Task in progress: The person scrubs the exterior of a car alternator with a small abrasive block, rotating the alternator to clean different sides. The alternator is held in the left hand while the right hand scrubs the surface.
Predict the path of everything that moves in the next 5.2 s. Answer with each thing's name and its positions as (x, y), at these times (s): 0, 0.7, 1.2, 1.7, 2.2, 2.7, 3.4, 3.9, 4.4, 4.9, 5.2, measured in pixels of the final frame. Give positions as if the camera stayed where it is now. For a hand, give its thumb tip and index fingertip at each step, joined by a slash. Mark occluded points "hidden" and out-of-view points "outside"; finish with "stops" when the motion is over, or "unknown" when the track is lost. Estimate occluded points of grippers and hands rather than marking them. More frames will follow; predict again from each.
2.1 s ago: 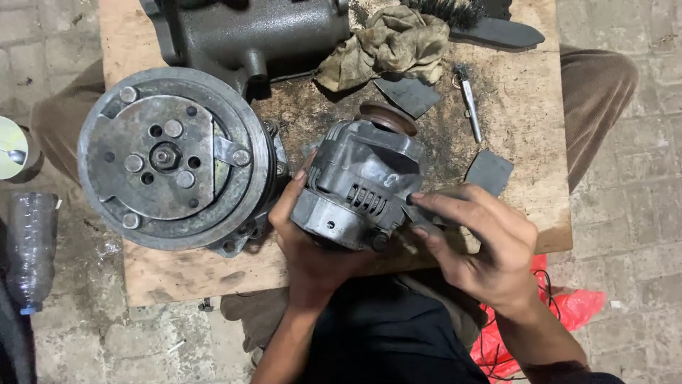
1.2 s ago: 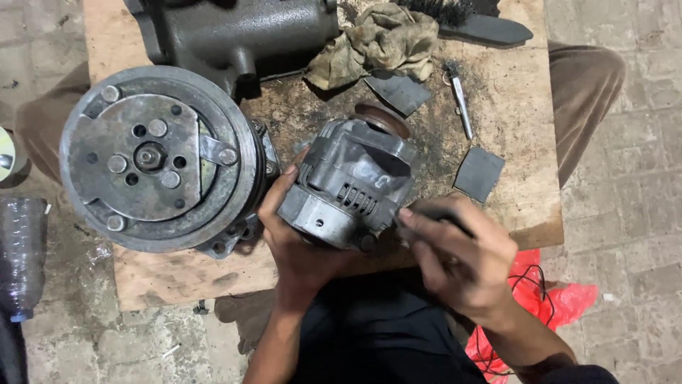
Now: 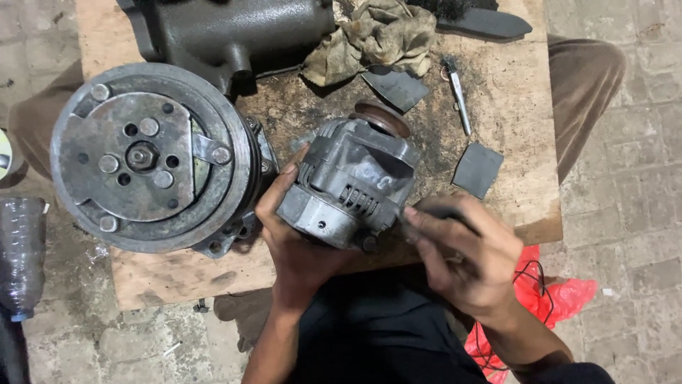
folded dark gray sandpaper: (434, 218) (430, 224) (428, 230) (427, 226) (423, 230) (426, 225) (427, 219) (434, 213) (422, 222) (416, 231) (421, 227)
left hand: (374, 235)/(288, 176) (370, 228)/(286, 178) (375, 235)/(292, 178) (370, 227)/(294, 177) (370, 224)/(297, 179) (370, 223)/(294, 177) (371, 227)/(295, 177) (370, 230)/(286, 176) (364, 221)/(286, 178) (365, 217)/(292, 176) (370, 222)/(292, 176)
right hand: (407, 231)/(404, 221) (406, 236)/(401, 227) (407, 240)/(402, 232) (415, 242)/(401, 231) (409, 240)/(396, 237) (411, 236)/(397, 225) (415, 228)/(402, 222) (409, 226)/(408, 213) (414, 236)/(395, 229) (402, 243)/(390, 237) (406, 237)/(395, 231)

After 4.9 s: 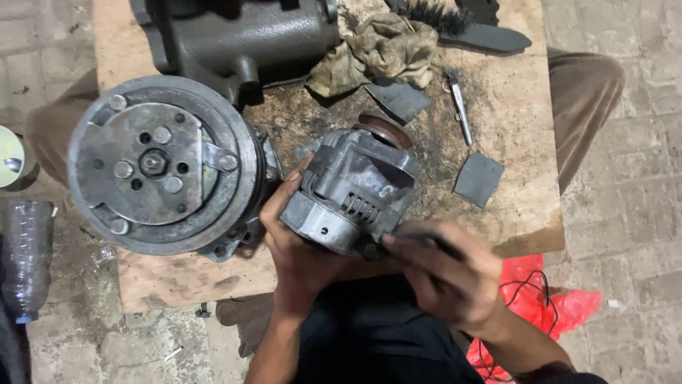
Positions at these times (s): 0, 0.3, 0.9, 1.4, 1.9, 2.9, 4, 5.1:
folded dark gray sandpaper: (415, 237) (420, 233) (423, 229) (414, 234) (417, 237) (418, 231) (419, 230) (420, 216)
left hand: (365, 223)/(294, 182) (370, 228)/(295, 181) (372, 237)/(290, 181) (367, 228)/(287, 183) (375, 235)/(295, 182) (373, 236)/(295, 183) (366, 231)/(292, 181) (372, 234)/(291, 182)
right hand: (400, 249)/(389, 242) (405, 243)/(394, 237) (417, 237)/(393, 233) (399, 250)/(392, 241) (405, 247)/(391, 244) (407, 240)/(392, 236) (412, 243)/(393, 236) (409, 229)/(396, 220)

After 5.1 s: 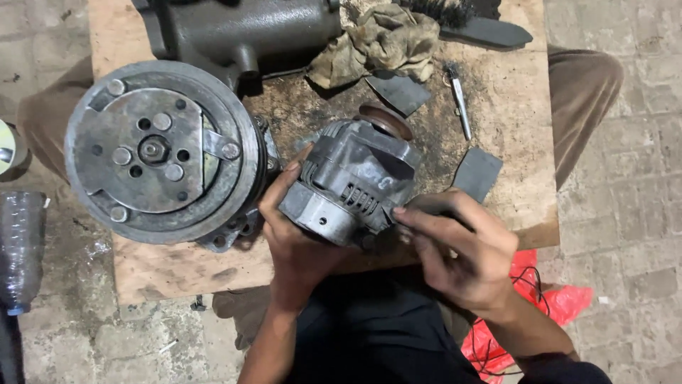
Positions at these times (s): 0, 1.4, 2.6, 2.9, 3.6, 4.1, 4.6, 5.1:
folded dark gray sandpaper: (424, 209) (422, 224) (420, 226) (424, 221) (422, 228) (424, 228) (429, 230) (434, 225)
right hand: (413, 222)/(400, 212) (412, 236)/(392, 232) (406, 241)/(392, 234) (412, 233)/(395, 225) (409, 240)/(396, 235) (413, 241)/(400, 237) (422, 240)/(405, 235) (422, 237)/(410, 231)

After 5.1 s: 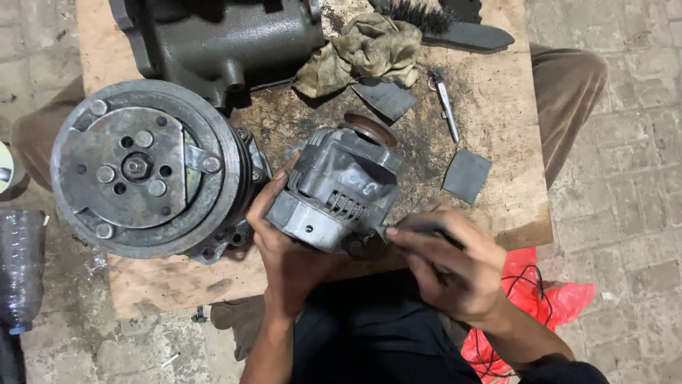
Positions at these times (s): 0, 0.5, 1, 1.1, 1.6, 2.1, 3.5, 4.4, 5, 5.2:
folded dark gray sandpaper: (416, 227) (418, 221) (420, 216) (419, 221) (427, 203) (424, 209) (427, 210) (422, 213) (425, 206) (425, 206)
left hand: (362, 238)/(274, 183) (360, 236)/(275, 184) (358, 229)/(274, 184) (356, 232)/(275, 184) (356, 230)/(276, 184) (369, 243)/(280, 182) (354, 224)/(279, 186) (364, 239)/(288, 187) (348, 218)/(285, 187) (355, 226)/(286, 185)
right hand: (404, 240)/(392, 234) (397, 238)/(392, 227) (400, 235)/(397, 222) (403, 238)/(395, 229) (407, 225)/(405, 212) (402, 227)/(403, 215) (415, 227)/(404, 216) (410, 231)/(400, 220) (405, 229)/(402, 215) (404, 228)/(401, 214)

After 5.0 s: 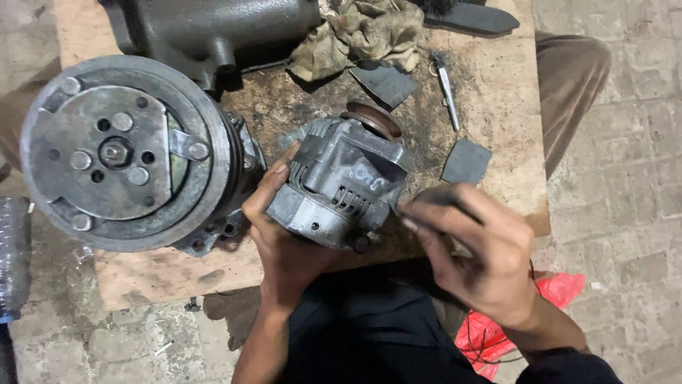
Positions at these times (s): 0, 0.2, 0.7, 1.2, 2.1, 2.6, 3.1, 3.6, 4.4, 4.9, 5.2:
folded dark gray sandpaper: (428, 197) (428, 197) (428, 199) (430, 192) (420, 195) (418, 188) (417, 190) (419, 194) (424, 202) (430, 194) (431, 196)
left hand: (346, 208)/(281, 175) (354, 218)/(282, 173) (357, 219)/(283, 173) (358, 220)/(282, 173) (352, 225)/(272, 173) (354, 220)/(275, 174) (355, 222)/(270, 173) (357, 219)/(276, 172) (365, 231)/(274, 171) (357, 227)/(271, 174) (347, 215)/(269, 174)
right hand: (407, 221)/(404, 206) (405, 220)/(403, 206) (409, 217)/(406, 204) (418, 215)/(408, 201) (403, 217)/(398, 202) (402, 210)/(400, 195) (399, 212)/(395, 199) (411, 214)/(400, 202) (418, 208)/(406, 194) (419, 207)/(416, 191) (417, 205)/(412, 195)

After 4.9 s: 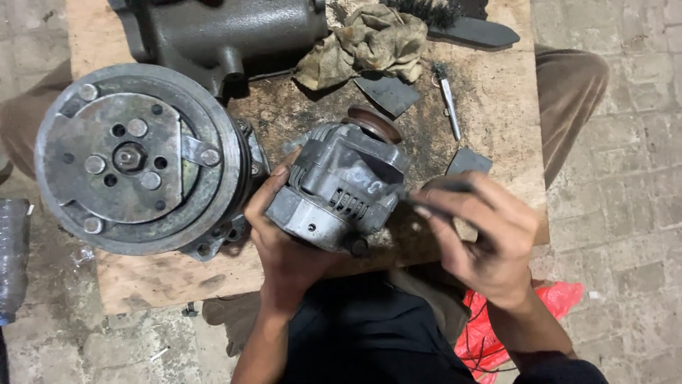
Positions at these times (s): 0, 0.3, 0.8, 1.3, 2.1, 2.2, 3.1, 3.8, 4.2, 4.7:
gray metal car alternator: (339, 182) (340, 181) (344, 179) (339, 182) (346, 186) (348, 193) (320, 191) stops
folded dark gray sandpaper: (435, 202) (437, 203) (435, 201) (439, 192) (433, 179) (433, 178) (412, 175) stops
left hand: (361, 232)/(278, 178) (352, 220)/(276, 179) (359, 220)/(283, 173) (357, 226)/(278, 178) (383, 228)/(285, 192) (385, 233)/(292, 198) (345, 244)/(260, 193) (353, 241)/(263, 188) (346, 246)/(262, 190) (314, 238)/(278, 183)
right hand: (424, 214)/(422, 198) (422, 211)/(417, 201) (429, 220)/(418, 203) (418, 213)/(419, 197) (431, 181)/(434, 171) (432, 181)/(441, 171) (385, 175)/(402, 167) (389, 178)/(409, 176) stops

